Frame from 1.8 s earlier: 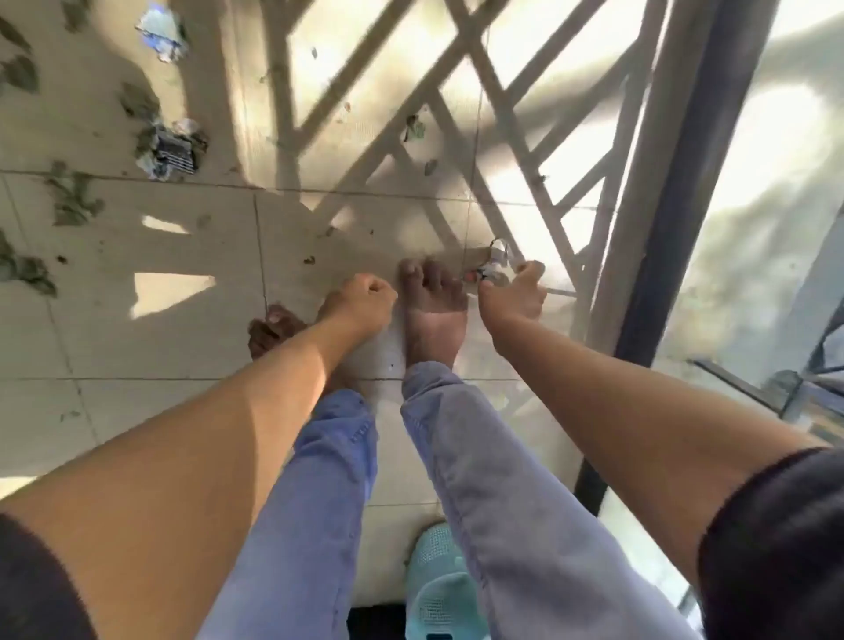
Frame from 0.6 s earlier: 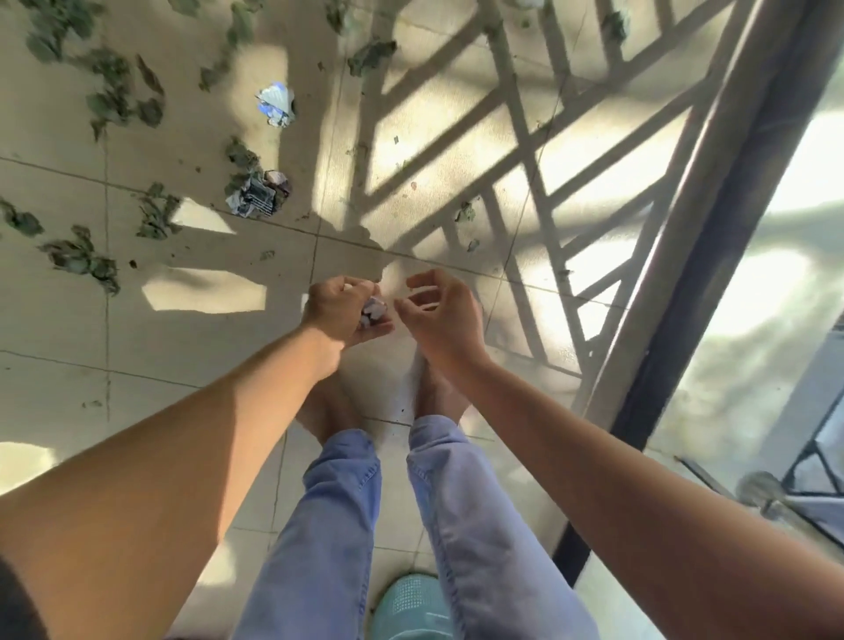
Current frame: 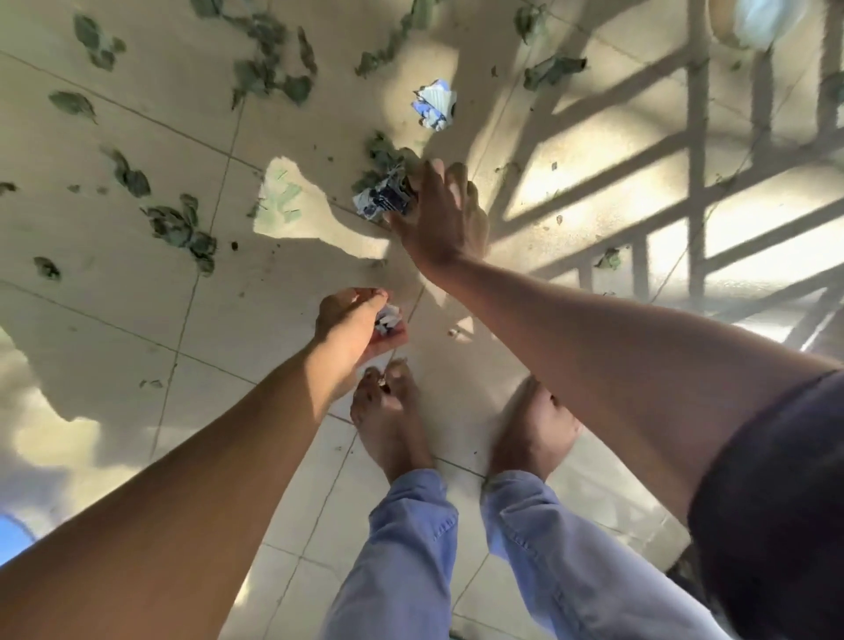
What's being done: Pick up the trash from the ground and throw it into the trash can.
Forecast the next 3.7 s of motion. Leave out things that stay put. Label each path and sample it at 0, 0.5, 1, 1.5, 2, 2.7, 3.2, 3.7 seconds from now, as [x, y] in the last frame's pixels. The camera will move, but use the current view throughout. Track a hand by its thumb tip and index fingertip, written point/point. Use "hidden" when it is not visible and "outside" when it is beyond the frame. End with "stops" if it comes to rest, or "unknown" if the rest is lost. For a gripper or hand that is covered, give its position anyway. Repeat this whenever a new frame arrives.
small crumpled white printed paper: [388, 319] [367, 339] hidden hidden hidden hidden hidden hidden
black-and-white striped crumpled paper: [384, 197] [397, 213] [313, 308] [367, 266] [389, 233] [494, 13] [561, 25] [571, 5]
blue-and-white paper ball: [434, 104] [434, 104] [434, 104] [434, 104] [434, 117] outside hidden hidden
translucent white plastic bag: [762, 18] [762, 18] [762, 18] [762, 18] [762, 18] [762, 18] [762, 18] outside
left hand: [385, 297]/[390, 302] [355, 313]/[368, 325] [250, 210]/[353, 243] [366, 220]/[387, 224] [369, 188]/[392, 189] outside outside outside
right hand: [391, 212]/[419, 167] [407, 223]/[425, 215] [349, 297]/[356, 269] [456, 140]/[443, 129] [446, 115]/[432, 110] outside outside outside

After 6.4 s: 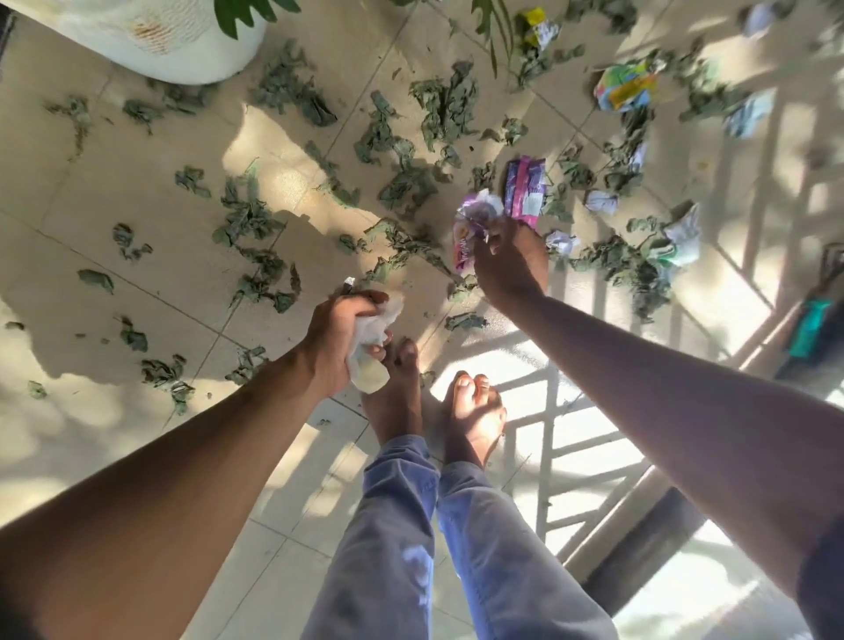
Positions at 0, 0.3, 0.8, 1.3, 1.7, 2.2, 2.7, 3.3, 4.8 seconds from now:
translucent white plastic bag: [372, 340] [384, 329] [387, 365] [410, 346] [414, 335] [444, 322] [505, 323] [480, 346] [515, 314]
pink and silver snack wrapper: [473, 227] [441, 274] [407, 332] [415, 296] [425, 284] [446, 275] hidden hidden hidden
purple packet with pink stripe: [525, 190] [525, 190] [525, 190] [525, 190] [516, 172] [523, 214] [502, 280] [475, 305] [514, 282]
small crumpled white paper scrap: [561, 243] [561, 243] [561, 243] [561, 243] [561, 243] [561, 243] [561, 243] [557, 247] [530, 261]
left hand: [379, 307]/[388, 305] [378, 270]/[404, 272] [422, 268]/[440, 301] [409, 292]/[432, 291] [427, 283]/[441, 274] [447, 259]/[461, 257] [540, 226]/[545, 256] [472, 294]/[477, 277] [533, 246]/[533, 255]
right hand: [478, 234]/[485, 223] [447, 291]/[444, 295] [402, 307]/[442, 294] [520, 255]/[519, 219] [525, 219]/[501, 174] [532, 223]/[526, 208] [510, 268]/[521, 251] [585, 258]/[578, 207] [614, 218]/[613, 178]

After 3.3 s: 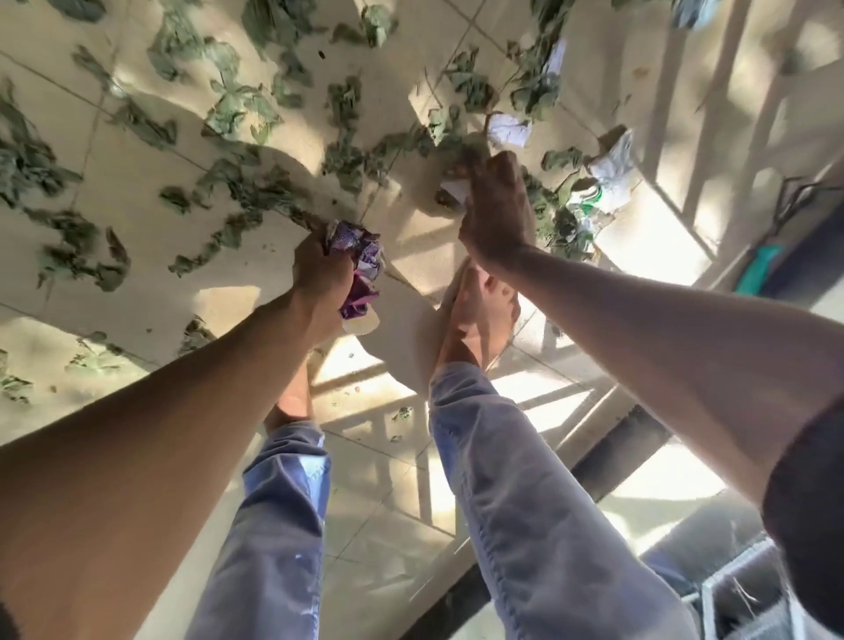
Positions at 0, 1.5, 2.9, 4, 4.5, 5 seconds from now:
translucent white plastic bag: [361, 322] [385, 289] [451, 290] [441, 305] [458, 310] [512, 283]
purple packet with pink stripe: [356, 271] [391, 240] [476, 256] [473, 277] [491, 277] [543, 238]
small crumpled white paper scrap: [455, 193] [406, 216] hidden hidden hidden hidden
pale lilac paper wad: [508, 129] [500, 136] [468, 231] [468, 251] [475, 245] hidden
green-and-white wrapper: [588, 201] [588, 201] [588, 201] [583, 203] [580, 184] [530, 178]
left hand: [344, 259]/[354, 237] [400, 199]/[403, 210] [505, 177]/[501, 207] [512, 211]/[493, 232] [516, 201]/[502, 225] [554, 113]/[583, 186]
right hand: [485, 207]/[474, 138] [520, 153]/[518, 95] [495, 194]/[484, 205] [588, 207]/[599, 216] [584, 216]/[611, 192] [523, 198]/[526, 192]

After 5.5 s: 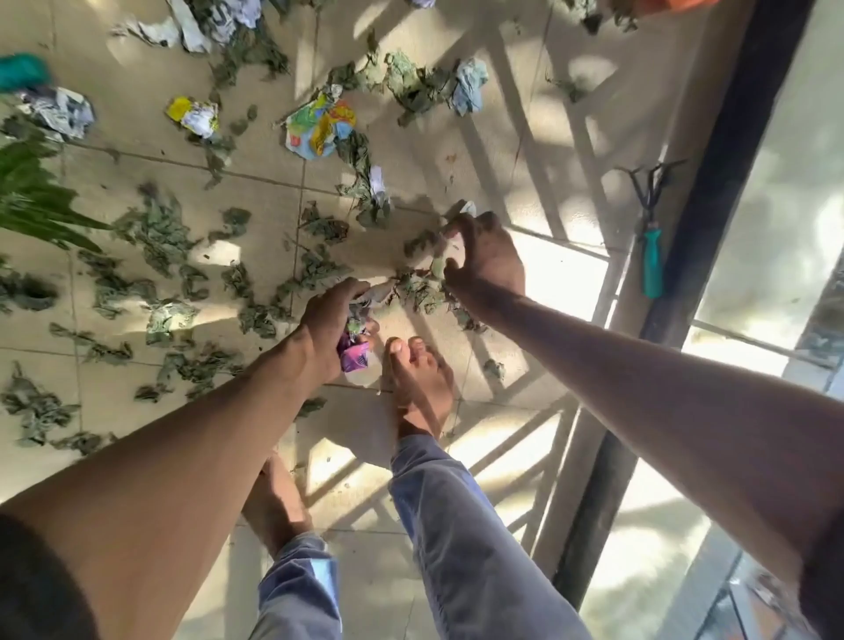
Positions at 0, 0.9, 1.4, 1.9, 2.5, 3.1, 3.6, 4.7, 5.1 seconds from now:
translucent white plastic bag: [363, 375] [315, 386] [250, 408] [211, 422] [182, 445] [152, 466] [146, 446] [113, 412] [55, 579]
purple packet with pink stripe: [353, 351] [329, 359] [278, 374] [252, 388] [237, 404] [222, 405] [211, 389] [189, 363] [189, 458]
green-and-white wrapper: [369, 300] [310, 320] [240, 342] [173, 364] [150, 382] hidden hidden hidden hidden
crumpled grey-white paper: [460, 224] [329, 274] [214, 355] hidden hidden hidden hidden hidden hidden
yellow-and-white crumpled wrapper: [193, 116] [193, 116] [193, 116] [193, 116] [155, 148] [84, 421] [106, 396] [81, 359] outside
crumpled newspaper ball: [59, 112] [59, 112] [59, 112] [59, 112] [59, 112] [59, 112] [59, 112] [153, 183] hidden
left hand: [376, 285]/[373, 301] [303, 290]/[323, 292] [169, 304]/[220, 325] [148, 338]/[170, 343] [140, 358]/[156, 366] [62, 392]/[76, 397] [79, 381]/[88, 392] outside/[37, 354] outside
right hand: [461, 263]/[449, 231] [331, 280]/[332, 256] [188, 348]/[184, 357] [211, 217]/[179, 183] [166, 185]/[146, 141] [89, 421]/[77, 418] [96, 356]/[73, 343] [150, 208]/[141, 172] outside

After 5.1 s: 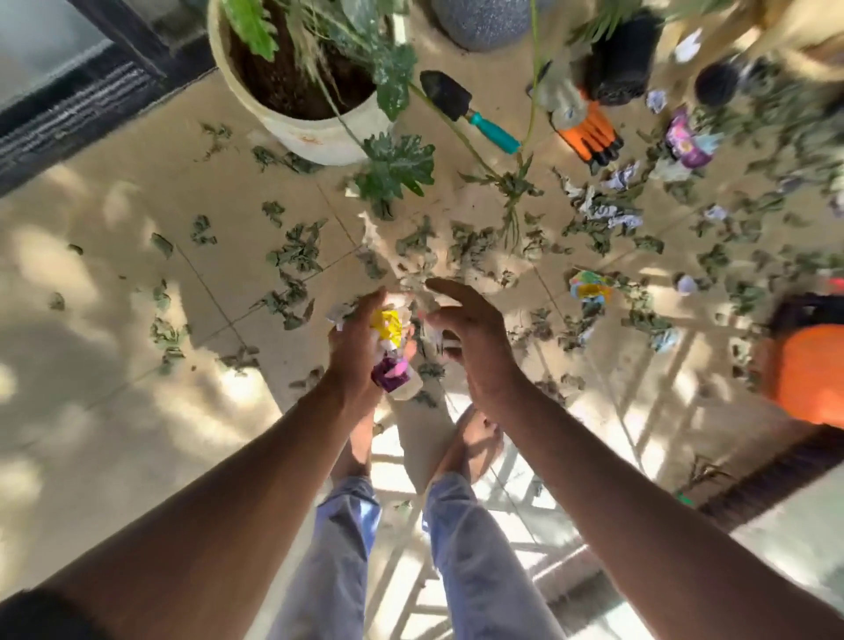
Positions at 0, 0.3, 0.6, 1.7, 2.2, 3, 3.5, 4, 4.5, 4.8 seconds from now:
purple packet with pink stripe: [392, 372] [383, 377] [292, 385] outside outside outside outside outside hidden hidden
yellow-and-white crumpled wrapper: [388, 326] [318, 351] [144, 358] outside outside hidden hidden hidden hidden hidden
left hand: [391, 289]/[401, 309] [314, 314]/[347, 334] [79, 324]/[152, 316] outside outside outside outside outside [107, 477]/[128, 478] [355, 460]/[361, 465]
right hand: [432, 317]/[427, 286] [355, 370]/[345, 336] [109, 404]/[135, 344] outside outside outside outside outside [189, 432]/[198, 450] [422, 446]/[424, 453]

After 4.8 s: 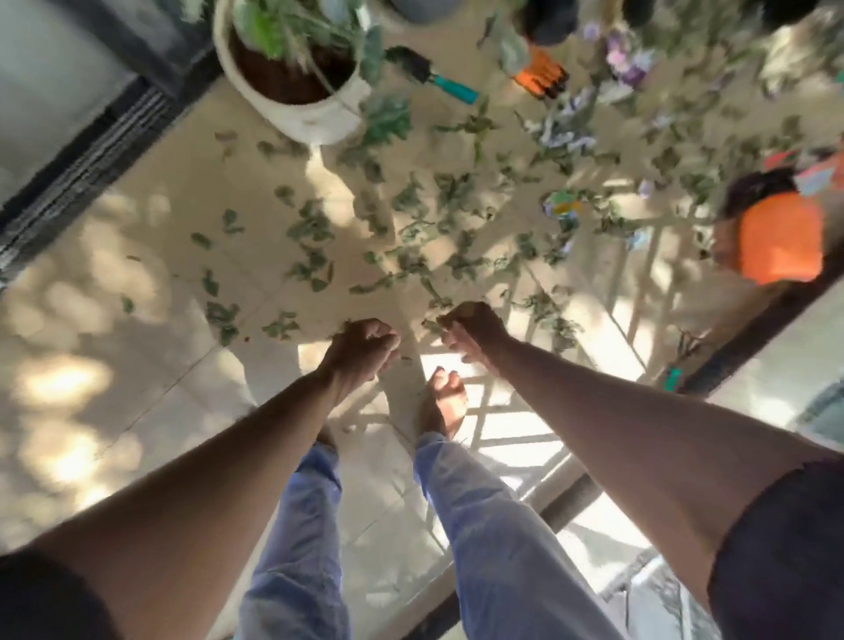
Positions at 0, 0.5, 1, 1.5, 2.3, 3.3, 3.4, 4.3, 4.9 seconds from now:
narrow lilac paper scrap: hidden [572, 244] [572, 244] [575, 242] [597, 225] [590, 226] [579, 230] [541, 238] hidden
multicoloured snack wrapper: [563, 205] [563, 205] [563, 205] [563, 205] [563, 205] [563, 205] [563, 205] [566, 198] [562, 243]
left hand: [395, 336]/[400, 340] [529, 294]/[529, 303] [562, 237]/[560, 246] [552, 233]/[548, 239] [589, 210]/[589, 225] [574, 218]/[569, 216] [581, 209]/[578, 217] [553, 218]/[552, 232] [580, 202]/[587, 223]
right hand: [441, 323]/[444, 331] [582, 298]/[573, 301] [620, 244]/[617, 248] [579, 242]/[580, 240] [601, 228]/[605, 217] [601, 218]/[602, 217] [591, 220]/[592, 218] [589, 197]/[588, 195] [565, 237]/[564, 245]

